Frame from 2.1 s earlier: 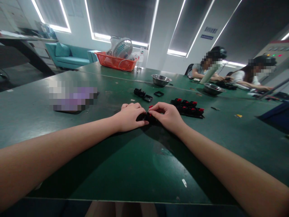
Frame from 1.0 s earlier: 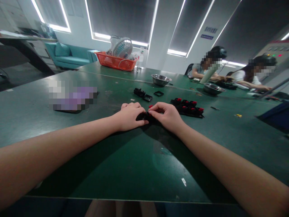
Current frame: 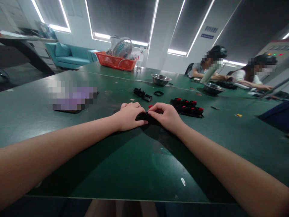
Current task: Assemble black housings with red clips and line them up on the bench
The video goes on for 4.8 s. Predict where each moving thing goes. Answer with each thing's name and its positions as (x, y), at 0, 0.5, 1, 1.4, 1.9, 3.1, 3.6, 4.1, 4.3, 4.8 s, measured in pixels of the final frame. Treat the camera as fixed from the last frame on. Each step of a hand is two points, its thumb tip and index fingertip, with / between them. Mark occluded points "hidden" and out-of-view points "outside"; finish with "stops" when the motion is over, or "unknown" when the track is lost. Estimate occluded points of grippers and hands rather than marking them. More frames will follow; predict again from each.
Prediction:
black housing with red clip: (146, 117) (147, 117) (146, 116) (145, 112) (147, 110) (147, 106) (152, 105) (151, 106) (151, 106) (154, 113)
right hand: (149, 113)/(149, 114) (149, 113)/(149, 114) (150, 113)/(148, 111) (149, 113)/(147, 109) (149, 113)/(146, 106) (152, 112)/(152, 105) (154, 116)/(156, 118) (152, 119)/(152, 120) (154, 118)/(154, 121) (152, 124)/(154, 120)

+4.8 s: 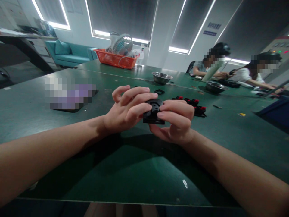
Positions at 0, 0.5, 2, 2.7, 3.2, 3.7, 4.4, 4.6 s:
black housing with red clip: (154, 112) (156, 112) (148, 110) (152, 105) (165, 105) (169, 111) (168, 110) (170, 112)
left hand: (143, 110)/(145, 110) (145, 113)/(149, 107) (146, 107)/(148, 104) (147, 107)/(148, 100) (147, 109)/(149, 101) (148, 111)/(150, 102) stops
right hand: (152, 123)/(154, 119) (149, 122)/(154, 103) (147, 115)/(145, 106) (150, 109)/(156, 107) (162, 103)/(169, 105) (164, 104)/(176, 112) (171, 107)/(165, 108) (172, 109)/(168, 110)

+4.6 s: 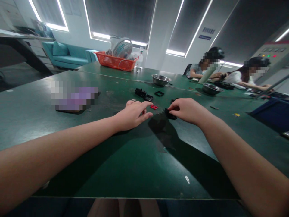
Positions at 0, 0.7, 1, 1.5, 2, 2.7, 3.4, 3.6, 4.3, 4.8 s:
black housing with red clip: (171, 113) (186, 121) (191, 123) (199, 124) (204, 123) stops
right hand: (172, 111)/(168, 112) (188, 119)/(185, 120) (195, 120)/(192, 122) (203, 120)/(199, 122) (208, 120)/(204, 121) (208, 118)/(204, 120) stops

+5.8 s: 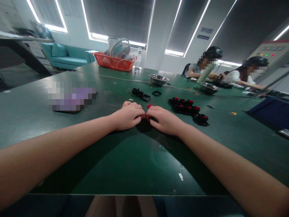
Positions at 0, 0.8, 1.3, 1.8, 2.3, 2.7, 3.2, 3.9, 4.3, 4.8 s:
black housing: (140, 95) (140, 95) (140, 95) (140, 95) (136, 93) (131, 95) (130, 99) (135, 108) (136, 112) (139, 115)
left hand: (141, 117)/(142, 120) (139, 112)/(141, 112) (144, 103)/(145, 94) (147, 101)/(146, 95) (137, 99)/(139, 94) (131, 100)/(132, 94) (132, 101)/(131, 95) (133, 112)/(137, 102) (134, 115)/(139, 107) (138, 120)/(141, 112)
right hand: (149, 120)/(147, 122) (150, 120)/(147, 122) (151, 116)/(148, 118) (150, 116)/(148, 118) (150, 116)/(147, 118) (149, 116)/(147, 118) (149, 116)/(147, 118) (156, 108)/(152, 101) (154, 111)/(149, 103) (153, 111)/(148, 105)

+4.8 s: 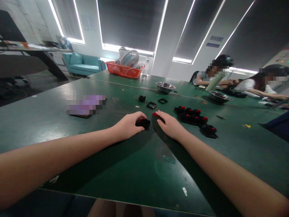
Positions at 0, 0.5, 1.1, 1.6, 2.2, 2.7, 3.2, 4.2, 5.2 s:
black housing: (144, 124) (147, 126) (148, 123) (150, 128) (146, 130) (147, 130) (147, 129) (147, 128) (149, 129)
black square frame: (151, 105) (151, 105) (151, 105) (151, 105) (151, 105) (150, 106) (146, 108) (144, 112) (152, 120)
left hand: (143, 128)/(146, 120) (143, 130)/(143, 125) (141, 125)/(145, 120) (146, 134)/(146, 128) stops
right hand: (158, 120)/(153, 113) (152, 130)/(147, 127) (153, 127)/(147, 118) (158, 119)/(153, 117) (151, 111)/(149, 106) (148, 110)/(144, 107) (147, 114)/(141, 109) (149, 121)/(144, 119) (157, 127)/(157, 128)

